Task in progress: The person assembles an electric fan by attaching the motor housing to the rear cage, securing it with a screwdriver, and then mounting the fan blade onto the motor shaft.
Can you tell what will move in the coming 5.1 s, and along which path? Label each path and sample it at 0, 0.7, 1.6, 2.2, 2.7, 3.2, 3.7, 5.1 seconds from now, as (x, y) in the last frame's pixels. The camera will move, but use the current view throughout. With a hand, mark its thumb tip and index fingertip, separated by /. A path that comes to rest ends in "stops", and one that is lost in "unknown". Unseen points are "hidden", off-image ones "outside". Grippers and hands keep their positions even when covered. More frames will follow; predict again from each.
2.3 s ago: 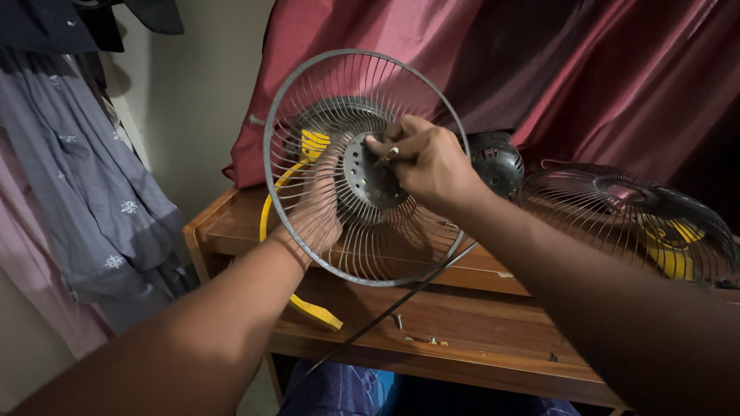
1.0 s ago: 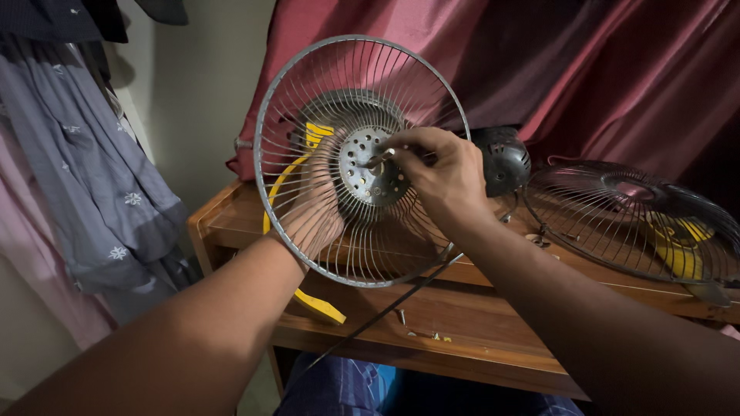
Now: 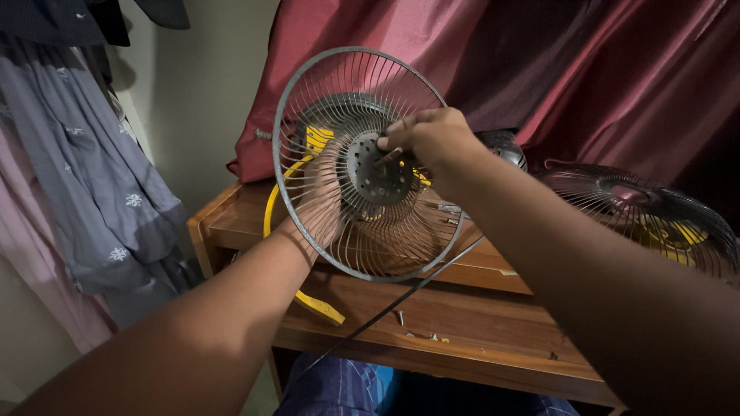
clear-handled screwdriver: (449, 208) (449, 208) (454, 201) (457, 198) (482, 187) (463, 170) (426, 152) (415, 136)
right hand: (384, 142)/(389, 135) (385, 140)/(388, 128) (453, 174)/(452, 165) (463, 197)/(460, 190) (496, 192)/(502, 192) (482, 183)/(476, 177) (433, 152)/(431, 141) (415, 128)/(401, 118)

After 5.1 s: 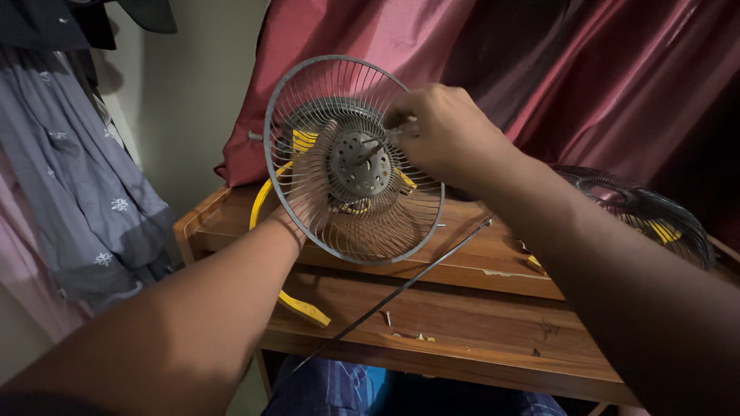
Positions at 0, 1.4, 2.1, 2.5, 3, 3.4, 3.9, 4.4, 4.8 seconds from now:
clear-handled screwdriver: (400, 133) (396, 140) (396, 138) (393, 142) stops
right hand: (401, 129)/(388, 119) (398, 135)/(402, 141) (395, 142)/(398, 136) (389, 140)/(397, 144) (387, 134)/(389, 131) (386, 132)/(397, 122) (393, 132)/(407, 128) (394, 126)/(396, 123) (398, 141)/(399, 132)

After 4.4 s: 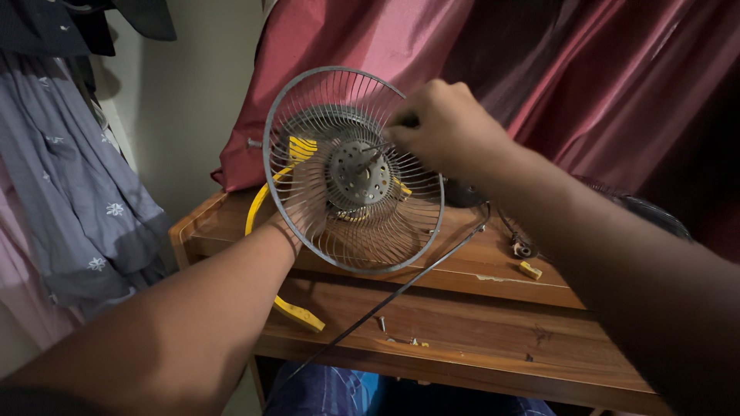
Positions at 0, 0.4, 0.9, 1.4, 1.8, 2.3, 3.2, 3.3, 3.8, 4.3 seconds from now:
right hand: (390, 133)/(392, 129) (393, 147)/(394, 138) (399, 133)/(401, 126) (388, 123)/(395, 134) (394, 146)/(399, 137) (389, 149)/(398, 150) (393, 146)/(401, 136) (397, 145)/(400, 132) (385, 138)/(398, 138) (387, 133)/(391, 133)

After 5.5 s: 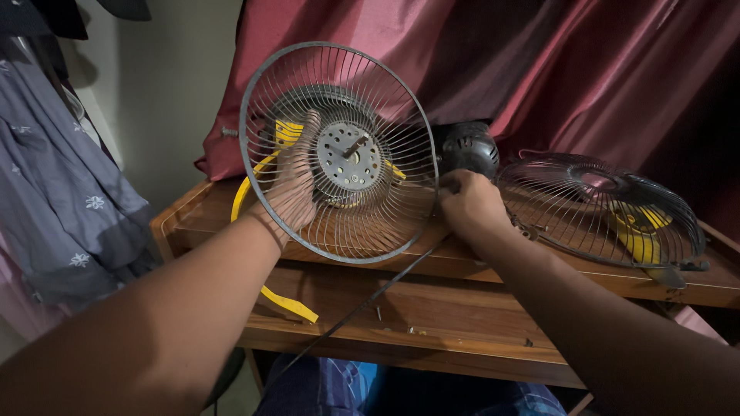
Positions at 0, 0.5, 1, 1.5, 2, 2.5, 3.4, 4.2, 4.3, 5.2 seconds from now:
black wire front cage: (601, 208) (601, 208) (601, 208) (601, 208) (601, 208) (601, 208) (603, 201) (609, 198) (610, 193) (591, 181)
clear-handled screwdriver: (439, 190) (444, 201) (465, 206) stops
right hand: (444, 191)/(443, 183) (449, 194)/(442, 187) (462, 188)/(453, 178) (519, 172)/(520, 161) (479, 187)/(477, 179) (581, 212)/(576, 180) (679, 252)/(678, 227) (658, 226)/(653, 222) (656, 228)/(652, 222) (589, 234)/(592, 236)

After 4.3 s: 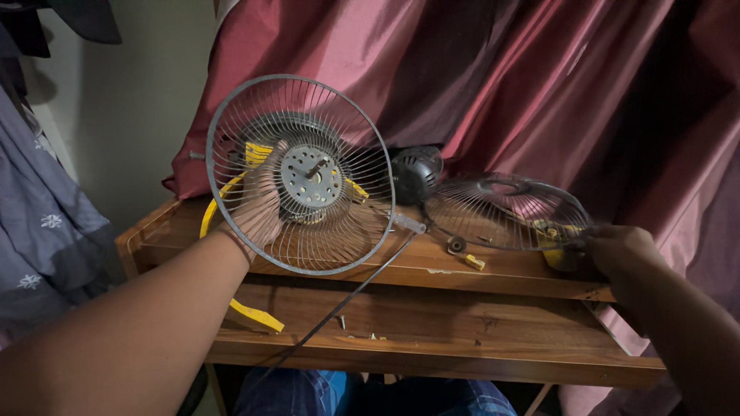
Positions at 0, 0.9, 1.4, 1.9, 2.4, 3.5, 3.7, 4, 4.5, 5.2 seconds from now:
black wire front cage: (509, 211) (487, 202) (459, 219) stops
yellow fan blade: (557, 240) (551, 246) (581, 273) (572, 258) (566, 251) (573, 242) (597, 254) (602, 260) (605, 271) (510, 236)
right hand: (583, 240)/(581, 235) (530, 247)/(535, 249) (529, 254)/(541, 238) (562, 272)/(556, 266) (580, 253)/(551, 256) (540, 250)/(517, 256) (520, 268)/(541, 280) (522, 269)/(549, 275) (499, 281)/(530, 287) (451, 212)/(470, 208)

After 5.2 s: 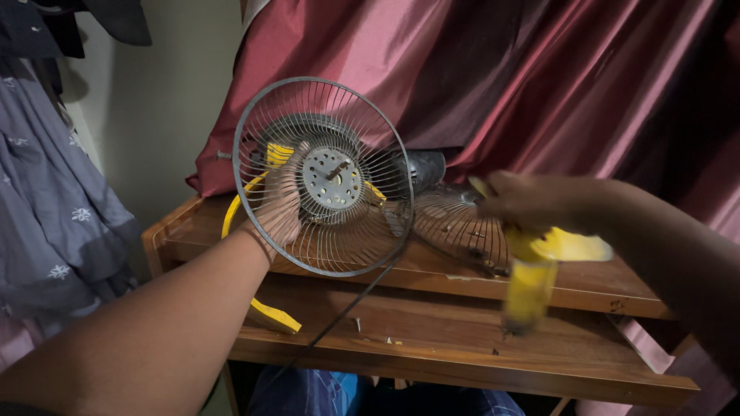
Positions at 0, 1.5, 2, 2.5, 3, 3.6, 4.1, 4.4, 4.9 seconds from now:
yellow fan blade: (534, 240) (339, 162) (340, 171) (349, 169) (343, 164) (344, 168) (347, 167) (348, 165) (342, 175)
left hand: (306, 146)/(311, 164) (306, 148)/(324, 148) (308, 143)/(324, 147) (301, 147)/(328, 143) (306, 146)/(331, 144) (306, 151)/(325, 146) (297, 159)/(318, 157) (303, 152)/(322, 153) (296, 162)/(315, 162)
right hand: (468, 215)/(487, 212) (318, 131)/(328, 135) (335, 184)/(337, 125) (335, 182)/(353, 148) (322, 179)/(351, 140) (321, 179)/(343, 155) (326, 169)/(346, 169) (324, 174)/(347, 154) (314, 184)/(348, 159)

